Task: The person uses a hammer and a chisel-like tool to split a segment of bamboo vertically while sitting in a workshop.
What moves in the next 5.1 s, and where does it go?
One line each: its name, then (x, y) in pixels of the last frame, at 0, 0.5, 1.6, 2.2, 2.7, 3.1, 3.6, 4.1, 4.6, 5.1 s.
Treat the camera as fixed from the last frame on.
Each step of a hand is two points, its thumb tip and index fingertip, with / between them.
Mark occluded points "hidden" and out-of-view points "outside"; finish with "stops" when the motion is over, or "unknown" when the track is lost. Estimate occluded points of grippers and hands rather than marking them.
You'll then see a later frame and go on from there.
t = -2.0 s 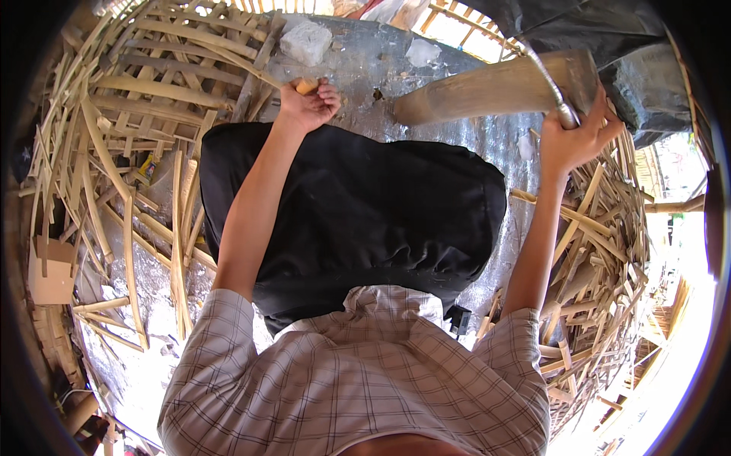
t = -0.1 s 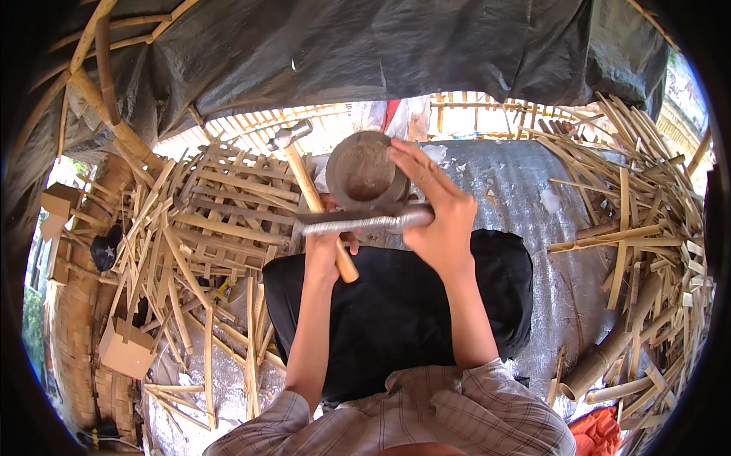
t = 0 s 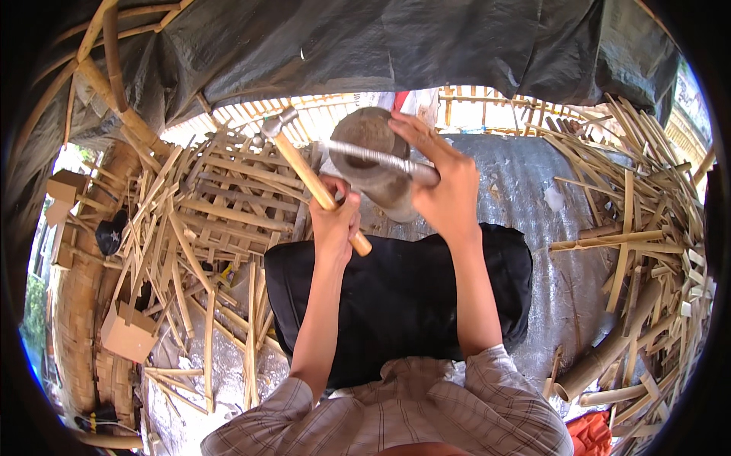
wooden-handled hammer: (308, 178) (350, 97) (426, 65) (380, 65) (337, 76) (329, 86) (327, 92) (314, 111) (402, 125) (394, 152)
steel chisel-like splitting knife: (379, 158) (428, 75) (487, 112) (491, 94) (434, 84) (405, 68) (405, 88) (395, 89) (383, 99) (367, 114)
thick hollow bamboo segment: (377, 162) (403, 141) (443, 135) (421, 128) (391, 127) (384, 125) (381, 121) (382, 121) (373, 90) (375, 98)
left hand: (358, 191)/(343, 187) (387, 120)/(372, 97) (461, 80)/(445, 81) (409, 67)/(397, 77) (363, 73)/(348, 83) (352, 77)/(341, 87) (335, 70)/(331, 92) (325, 101)/(324, 121) (413, 145)/(398, 149) (371, 140)/(385, 142)
right hand: (427, 170)/(399, 125) (448, 117)/(436, 92) (480, 141)/(490, 140) (493, 131)/(502, 120) (443, 109)/(453, 96) (419, 90)/(433, 77) (425, 125)/(428, 96) (403, 116)/(418, 104) (385, 109)/(381, 133) (388, 134)/(377, 148)

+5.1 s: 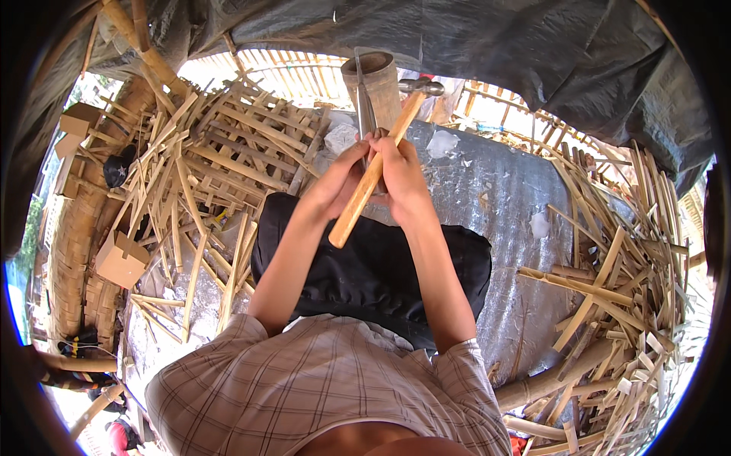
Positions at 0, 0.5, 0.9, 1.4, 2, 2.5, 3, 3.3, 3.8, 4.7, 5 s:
wooden-handled hammer: (379, 160) (386, 174) (450, 210) (442, 278) (447, 295) (532, 187) (548, 90) (491, 112) (553, 76) (490, 94) (485, 91)
steel chisel-like splitting knife: (365, 114) (344, 141) (282, 134) (336, 100) (404, 107) (388, 95) (381, 91) (379, 88) (384, 89) (391, 87) (391, 87)
thick hollow bamboo segment: (377, 100) (360, 114) (350, 134) (404, 135) (440, 157) (432, 151) (425, 150) (425, 152) (430, 152) (436, 154) (438, 155)
left hand: (363, 141)/(377, 143) (347, 159)/(361, 152) (294, 154)/(284, 158) (321, 127)/(317, 122) (378, 130)/(371, 119) (359, 118)/(356, 104) (352, 111)/(351, 93) (354, 109)/(351, 92) (363, 108)/(360, 93) stops
right hand: (377, 142)/(365, 151) (378, 167)/(373, 175) (441, 220)/(440, 224) (430, 280)/(432, 282) (442, 298)/(435, 302) (531, 219)/(527, 204) (541, 118)/(547, 121) (509, 141)/(519, 143) (524, 90)/(528, 97) (499, 116)/(508, 118) (497, 131)/(510, 135)

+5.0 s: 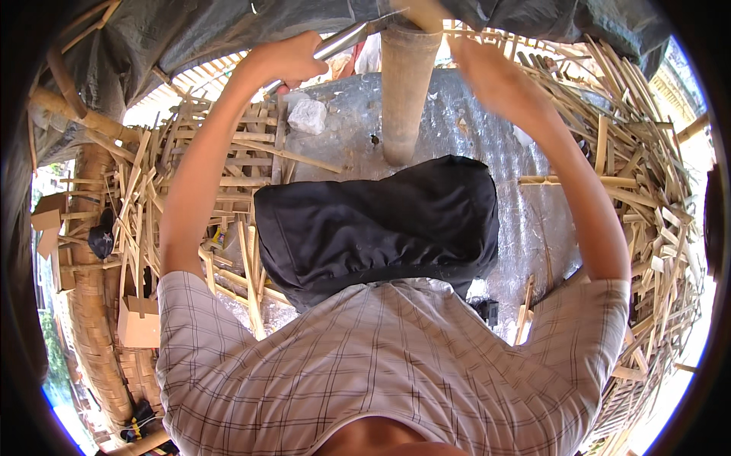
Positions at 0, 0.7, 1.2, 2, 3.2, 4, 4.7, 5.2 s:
wooden-handled hammer: (432, 16) (423, 19) (441, 18) hidden outside outside (429, 70) outside
steel chisel-like splitting knife: (338, 43) (334, 45) (320, 49) (321, 52) (327, 56) (332, 51) (323, 60) (323, 70)
thick hollow bamboo segment: (405, 91) (404, 94) (396, 89) (398, 84) (396, 85) (399, 83) (391, 84) (392, 85)
left hand: (318, 69)/(310, 56) (312, 72)/(307, 61) (305, 75)/(299, 65) (305, 78)/(299, 72) (305, 82)/(301, 73) (304, 78)/(299, 70) (300, 87)/(296, 81) (324, 102)/(310, 96)
right hand: (456, 48)/(469, 49) (454, 41)/(455, 41) (457, 27)/(457, 29) outside (425, 17)/(430, 12) outside/(449, 4) (435, 73)/(458, 94) (396, 29)/(404, 21)

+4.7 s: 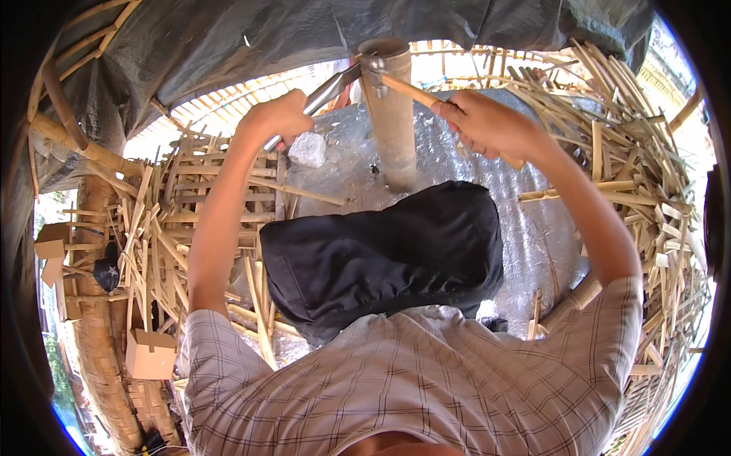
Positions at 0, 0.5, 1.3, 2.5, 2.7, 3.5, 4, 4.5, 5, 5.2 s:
wooden-handled hammer: (429, 101) (395, 28) (367, 32) (414, 27) (397, 30) (311, 191) (321, 285) (333, 303) (328, 283) (312, 274)
steel chisel-like splitting knife: (323, 95) (325, 106) (325, 104) (359, 107) (357, 110) (323, 243) (294, 291) (268, 305) (236, 255) (212, 230)
thick hollow bamboo segment: (392, 116) (394, 118) (381, 108) (392, 94) (388, 100) (316, 191) (304, 233) (324, 235) (333, 207) (335, 195)
left hand: (302, 123)/(298, 117) (327, 138)/(313, 133) (326, 131)/(318, 132) (368, 116)/(354, 120) (368, 121)/(358, 126) (349, 263)/(338, 272) (310, 329)/(303, 318) (264, 340)/(255, 332) (208, 299)/(209, 285) (181, 271)/(178, 263)
right hand: (435, 105)/(458, 123) (394, 60)/(402, 51) (380, 57)/(389, 46) (401, 49)/(405, 37) (396, 55)/(401, 45) (337, 181)/(327, 174) (318, 255)/(309, 250) (321, 273)/(313, 267) (312, 244)/(311, 242) (305, 226)/(299, 225)

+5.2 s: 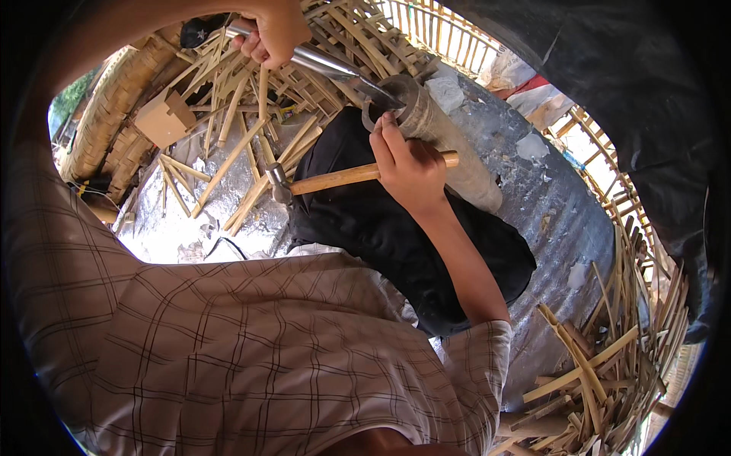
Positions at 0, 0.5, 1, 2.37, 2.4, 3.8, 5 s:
wooden-handled hammer: (356, 174) (394, 161) (344, 165) (526, 164) (530, 165) (607, 177) (530, 169)
steel chisel-like splitting knife: (320, 62) (399, 20) (435, 20) (484, 77) (490, 77) (590, 99) (529, 98)
thick hollow bamboo segment: (440, 139) (482, 141) (444, 165) (517, 118) (523, 119) (534, 139) (550, 160)
left hand: (260, 66)/(265, 58) outside outside (492, 108)/(474, 118) (501, 113)/(481, 120) (560, 88)/(575, 83) (529, 150)/(534, 123)
right hand: (393, 135)/(389, 129) (445, 125)/(440, 113) (360, 140)/(358, 132) (566, 156)/(550, 105) (571, 157)/(556, 107) (579, 141)/(587, 131) (556, 159)/(580, 156)

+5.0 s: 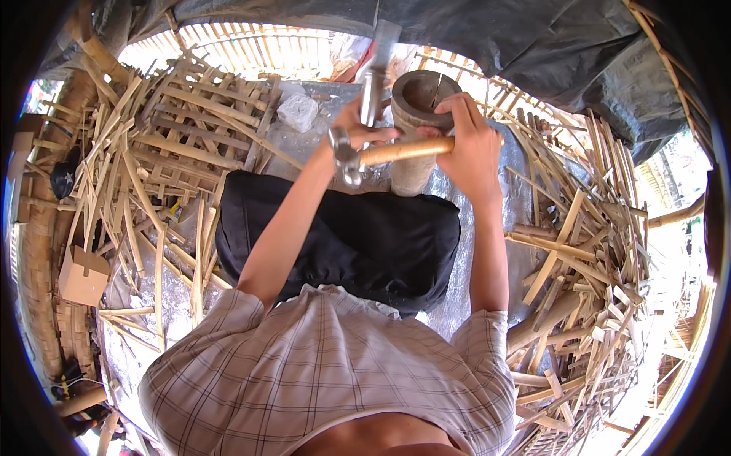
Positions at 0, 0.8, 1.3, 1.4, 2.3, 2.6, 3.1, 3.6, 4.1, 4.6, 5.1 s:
wooden-handled hammer: (405, 149) (385, 100) (395, 128) (398, 138) (402, 136) (390, 122) (391, 132) (421, 126) (483, 98) (479, 87) (467, 93)
steel chisel-like splitting knife: (375, 82) (350, 54) (356, 83) (366, 92) (397, 108) (388, 97) (389, 103) (386, 112) (399, 113) (391, 114) (398, 118)
thick hollow bamboo segment: (419, 128) (384, 103) (399, 101) (405, 99) (408, 91) (405, 95) (407, 99) (411, 93) (409, 95) (401, 92) (409, 93)
left hand: (396, 128)/(389, 101) (376, 87)/(365, 81) (351, 111)/(363, 91) (362, 125)/(378, 100) (389, 107)/(388, 136) (377, 89)/(376, 124) (380, 96)/(390, 128) (389, 97)/(404, 120) (400, 100)/(413, 122) (393, 99)/(407, 121) (404, 102)/(415, 126)
right hand: (424, 127)/(444, 113) (423, 98)/(419, 70) (427, 102)/(441, 85) (431, 110)/(447, 99) (435, 112)/(446, 102) (432, 111)/(442, 100) (433, 115)/(435, 85) (423, 125)/(432, 112) (494, 127)/(492, 149) (491, 107)/(494, 132) (473, 122)/(486, 128)

